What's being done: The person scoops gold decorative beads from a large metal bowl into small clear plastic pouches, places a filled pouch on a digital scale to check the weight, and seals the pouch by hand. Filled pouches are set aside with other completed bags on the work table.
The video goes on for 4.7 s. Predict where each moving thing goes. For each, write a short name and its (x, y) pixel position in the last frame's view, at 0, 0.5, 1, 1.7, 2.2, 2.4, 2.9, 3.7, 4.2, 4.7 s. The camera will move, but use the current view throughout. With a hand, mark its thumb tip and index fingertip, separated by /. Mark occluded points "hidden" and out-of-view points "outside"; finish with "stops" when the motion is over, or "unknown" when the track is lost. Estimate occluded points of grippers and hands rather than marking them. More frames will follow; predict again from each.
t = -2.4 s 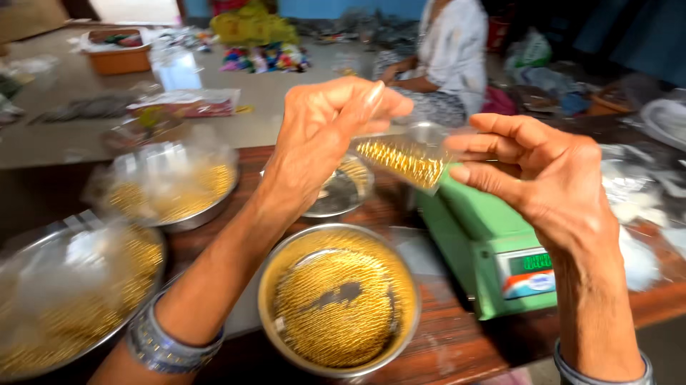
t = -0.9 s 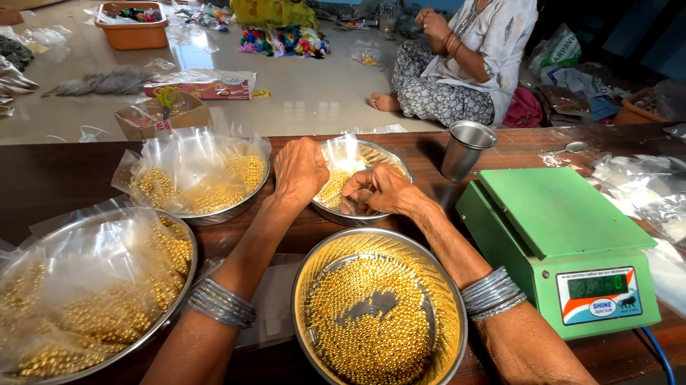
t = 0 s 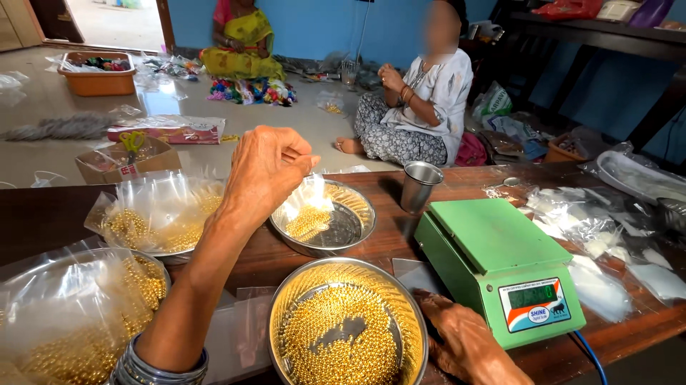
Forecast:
small clear plastic pouch: (418, 280) (418, 280) (420, 279) (445, 258) (428, 270) (421, 263) (414, 256) (436, 290) (430, 290) (440, 277)
left hand: (316, 159)/(306, 156) (320, 156)/(310, 156) (329, 165)/(317, 168) (385, 233)/(371, 225) (413, 244)/(408, 252) (414, 236)/(409, 244) (412, 240)/(395, 243) (416, 260)/(412, 254) (420, 246)/(420, 234) (456, 267)/(415, 260)
right hand: (422, 329)/(413, 298) (419, 313)/(410, 294) (435, 327)/(429, 310) (474, 300)/(492, 277) (457, 284)/(460, 269) (456, 281)/(451, 269) (446, 300)/(439, 284) (457, 300)/(454, 318) (454, 313)/(458, 327) (424, 313)/(443, 308)

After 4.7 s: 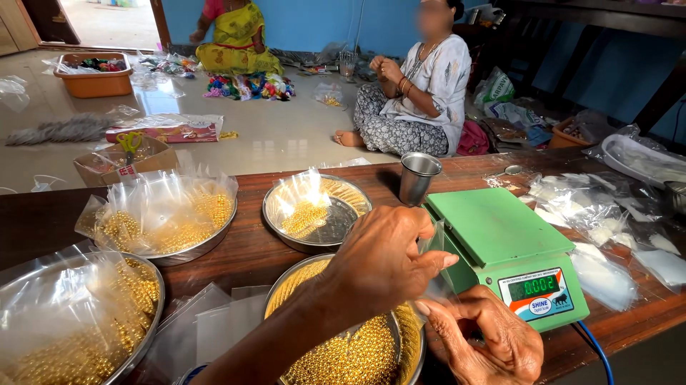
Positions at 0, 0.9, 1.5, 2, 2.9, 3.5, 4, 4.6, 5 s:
small clear plastic pouch: (434, 273) (430, 290) hidden hidden hidden hidden (320, 293) (307, 299) (316, 303)
left hand: (451, 263)/(409, 256) (411, 281)/(407, 266) (429, 297)/(432, 268) (446, 306)/(463, 293) (334, 319)/(342, 275) (324, 318)/(333, 296) (291, 293)/(302, 259) (288, 287)/(298, 253) (287, 297)/(301, 277)
right hand: (419, 310)/(439, 304) (420, 320)/(439, 279) (436, 306)/(443, 279) (449, 295)/(456, 272) (336, 333)/(331, 298) (340, 333)/(338, 311) (369, 331)/(363, 292) (339, 383)/(309, 357) outside/(347, 314)

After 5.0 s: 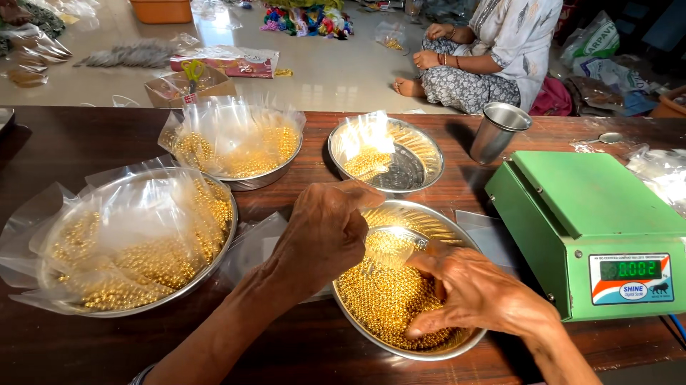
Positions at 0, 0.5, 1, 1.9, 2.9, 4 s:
small clear plastic pouch: (384, 241) (382, 255) (398, 279) (394, 278) (373, 258) (406, 277)
left hand: (354, 231)/(371, 213) (353, 234)/(374, 213) (373, 258)/(384, 242) (381, 259)/(390, 243) (358, 228)/(363, 213) (390, 263)/(394, 251)
right hand: (410, 335)/(405, 258) (409, 323)/(397, 312) (432, 254)/(422, 241) (525, 223)/(454, 257) (398, 328)/(407, 303) (425, 242)/(450, 232)

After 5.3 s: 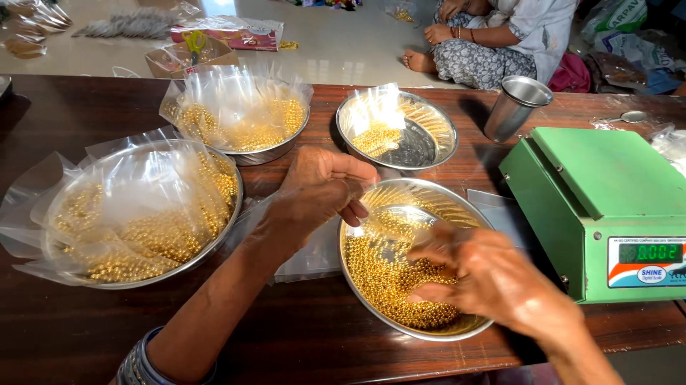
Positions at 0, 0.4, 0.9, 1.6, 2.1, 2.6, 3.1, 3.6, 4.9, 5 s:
small clear plastic pouch: (384, 219) (384, 220) (397, 232) (420, 258) (418, 238) (425, 216) (430, 218) (431, 222) (448, 233) (449, 238)
left hand: (363, 182)/(372, 182) (362, 182)/(372, 186) (376, 210)/(381, 199) (402, 238)/(409, 223) (399, 217)/(398, 204) (411, 209)/(385, 157) (407, 201)/(419, 205) (409, 200)/(424, 212) (416, 203)/(407, 156) (410, 207)/(416, 169)
right hand: (443, 301)/(446, 306) (396, 313)/(389, 266) (474, 294)/(448, 282) (420, 234)/(419, 224) (455, 236)/(468, 205) (467, 222)/(458, 216) (466, 219)/(456, 213) (475, 230)/(471, 222) (483, 241)/(487, 212) (495, 246)/(501, 208)

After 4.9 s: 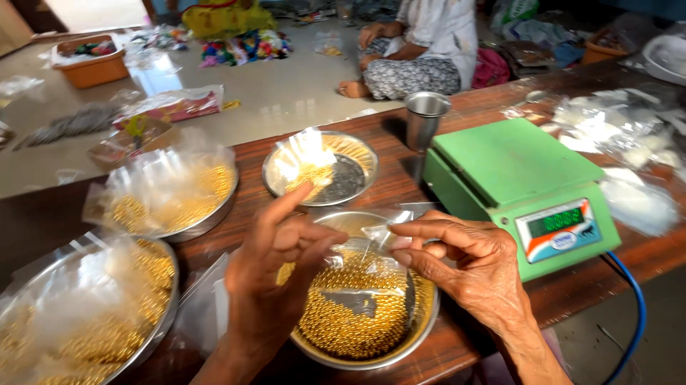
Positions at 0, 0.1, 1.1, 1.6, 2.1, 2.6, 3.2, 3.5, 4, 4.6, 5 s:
small clear plastic pouch: (364, 262) (366, 266) (493, 168) (512, 147) (523, 150) (545, 146) stops
left hand: (329, 243)/(309, 203) (325, 248)/(320, 212) (445, 167)/(451, 162) (461, 174)/(476, 152) (466, 193)/(514, 160) (429, 220)/(440, 162) (418, 225)/(422, 180) (424, 232)/(433, 193) (456, 230)/(466, 190) (516, 202)/(521, 150) (532, 204)/(528, 138)
right hand: (406, 256)/(401, 229) (416, 259)/(411, 223) (528, 158)/(536, 152) (545, 155)/(533, 141) (580, 171)/(564, 161) outside outside outside outside outside outside

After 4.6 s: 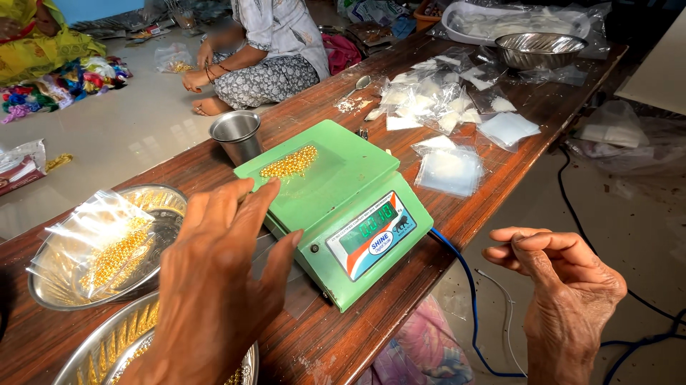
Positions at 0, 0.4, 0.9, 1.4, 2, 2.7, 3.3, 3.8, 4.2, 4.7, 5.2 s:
small clear plastic pouch: (299, 171) (299, 171) (299, 171) (286, 161) outside outside (120, 357) (113, 242) (115, 242) (110, 249) (77, 272)
left hand: (292, 241)/(274, 184) (317, 232)/(282, 165) (329, 204)/(299, 165) (278, 172)/(277, 158) (50, 287)/(85, 278) (102, 380)/(115, 381) (100, 329)/(113, 331) (97, 221)/(94, 222) (89, 222)/(92, 229) (86, 244)/(88, 241) (57, 359)/(47, 362)
right hand: (521, 237)/(522, 239) (526, 237)/(525, 239) (525, 235)/(522, 242) (501, 231)/(494, 236) (212, 285)/(197, 226) (179, 308)/(174, 301) (165, 281)/(170, 272) (139, 199)/(131, 192) (160, 200)/(153, 195) (151, 204)/(147, 200) (264, 233)/(267, 249)

